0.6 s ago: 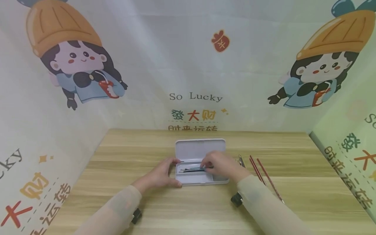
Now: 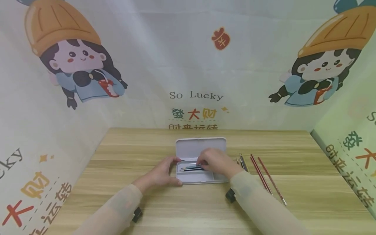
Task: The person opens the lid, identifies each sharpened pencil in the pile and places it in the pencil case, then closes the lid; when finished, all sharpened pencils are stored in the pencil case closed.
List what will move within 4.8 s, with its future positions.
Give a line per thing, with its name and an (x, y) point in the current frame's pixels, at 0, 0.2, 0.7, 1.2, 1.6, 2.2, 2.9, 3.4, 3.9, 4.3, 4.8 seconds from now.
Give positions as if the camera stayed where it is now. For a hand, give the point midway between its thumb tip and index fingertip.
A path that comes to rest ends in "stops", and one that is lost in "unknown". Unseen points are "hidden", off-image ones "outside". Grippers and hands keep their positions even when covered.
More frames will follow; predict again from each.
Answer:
blue striped pencil: (244, 164) (244, 164) (244, 164) (244, 164) (244, 164) (244, 164) (244, 164) (249, 181) (252, 181) stops
right hand: (194, 163) (193, 163) (195, 164) (205, 161) (211, 162) (223, 163) (236, 167) (237, 167) stops

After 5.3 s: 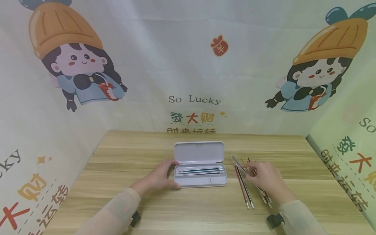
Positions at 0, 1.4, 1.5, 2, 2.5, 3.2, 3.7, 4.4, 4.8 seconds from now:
blue striped pencil: (250, 176) (217, 172) (214, 171) (202, 167) (200, 169) stops
right hand: (237, 167) (212, 169) (210, 168) (200, 165) (194, 166) (195, 167) (202, 163) (217, 163) (226, 167)

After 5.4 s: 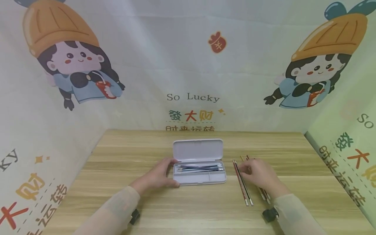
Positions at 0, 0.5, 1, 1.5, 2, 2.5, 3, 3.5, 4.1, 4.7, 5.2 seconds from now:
dark green pencil: (244, 183) (244, 183) (246, 183) (247, 182) (248, 181) (249, 180) (239, 179) (225, 172) (208, 167) (200, 167) (199, 169)
right hand: (232, 168) (233, 169) (232, 169) (233, 169) (232, 169) (233, 166) (225, 168) (213, 166) (202, 164) (190, 164) (188, 165)

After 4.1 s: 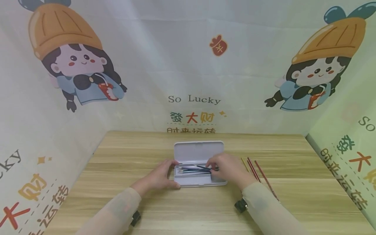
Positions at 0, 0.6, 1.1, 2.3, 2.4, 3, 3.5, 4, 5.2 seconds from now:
dark green pencil: (209, 169) (201, 169) stops
right hand: (203, 165) (191, 166) (188, 167) (211, 166) (212, 166) (223, 169) (228, 170) (229, 171) (231, 169)

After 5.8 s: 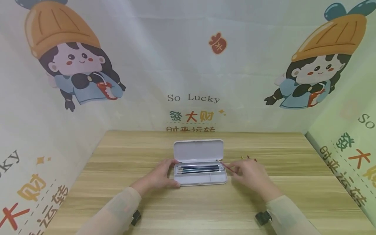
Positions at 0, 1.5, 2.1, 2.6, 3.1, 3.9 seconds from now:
red striped pencil: (237, 174) (201, 169) (201, 171) stops
right hand: (222, 167) (195, 166) (191, 167) (196, 156) (205, 143) (210, 154)

